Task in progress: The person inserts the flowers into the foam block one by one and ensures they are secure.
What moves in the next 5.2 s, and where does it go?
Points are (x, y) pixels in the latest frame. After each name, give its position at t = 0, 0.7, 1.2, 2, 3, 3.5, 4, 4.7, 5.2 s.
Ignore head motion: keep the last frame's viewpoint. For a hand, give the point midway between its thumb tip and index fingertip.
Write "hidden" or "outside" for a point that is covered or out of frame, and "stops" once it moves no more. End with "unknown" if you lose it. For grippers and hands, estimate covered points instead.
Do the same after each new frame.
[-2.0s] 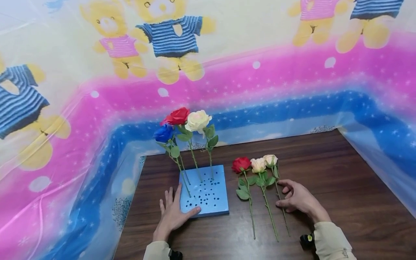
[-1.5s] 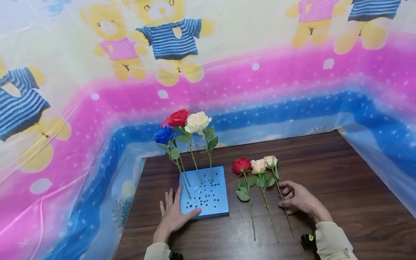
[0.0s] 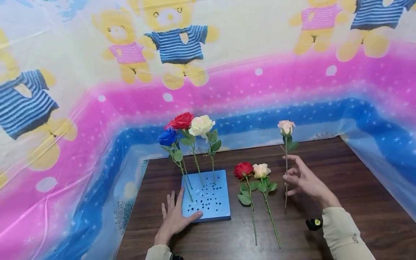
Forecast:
small pale peach rose: (287, 152) (283, 133) (263, 132) (224, 145) (203, 156) (200, 159) (198, 161) stops
right hand: (276, 165) (270, 151) (253, 151) (218, 161) (200, 171) (197, 172) (197, 174) (196, 178) (199, 175)

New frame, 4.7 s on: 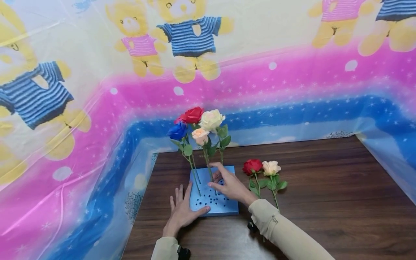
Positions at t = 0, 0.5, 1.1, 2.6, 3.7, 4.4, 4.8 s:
right hand: (204, 172) (208, 170) (216, 164) (269, 150) (273, 175) (269, 190) (266, 195)

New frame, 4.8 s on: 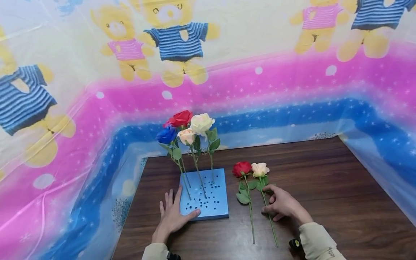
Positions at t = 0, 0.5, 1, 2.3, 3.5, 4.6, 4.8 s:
larger peach rose: (263, 192) (263, 193) (266, 191) (267, 160) (235, 147) (213, 156) (213, 157)
right hand: (255, 196) (258, 199) (261, 197) (260, 168) (230, 158) (209, 166) (208, 167)

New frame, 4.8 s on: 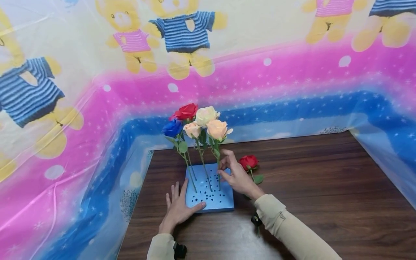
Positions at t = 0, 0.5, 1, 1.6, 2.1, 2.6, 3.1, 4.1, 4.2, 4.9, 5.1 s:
larger peach rose: (218, 151) (220, 153) (221, 151) (231, 149) stops
right hand: (214, 161) (214, 165) (214, 164) (219, 161) (224, 159) (235, 156) (252, 153) (258, 161) (257, 162) (252, 179) (250, 183)

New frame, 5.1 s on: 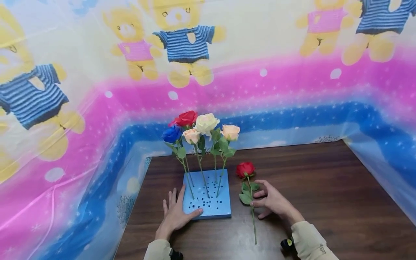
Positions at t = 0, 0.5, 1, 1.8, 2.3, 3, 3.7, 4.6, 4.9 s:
red rose: (251, 192) (251, 192) (251, 192) (252, 192) (252, 192) (259, 174) (258, 154) (214, 163) (203, 165)
right hand: (247, 189) (245, 194) (244, 194) (246, 195) (245, 195) (251, 175) (247, 155) (207, 164) (197, 166)

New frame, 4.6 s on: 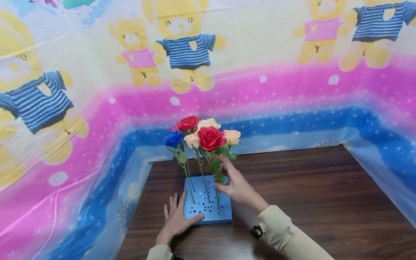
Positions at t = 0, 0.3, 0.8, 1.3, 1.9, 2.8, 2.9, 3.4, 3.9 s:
red rose: (215, 166) (205, 168) (188, 176) (185, 176) (185, 174) (185, 180) (183, 181) (181, 183) (180, 184)
right hand: (208, 168) (198, 169) (184, 177) (180, 176) (182, 175) (182, 181) (181, 182) (181, 184) (187, 183)

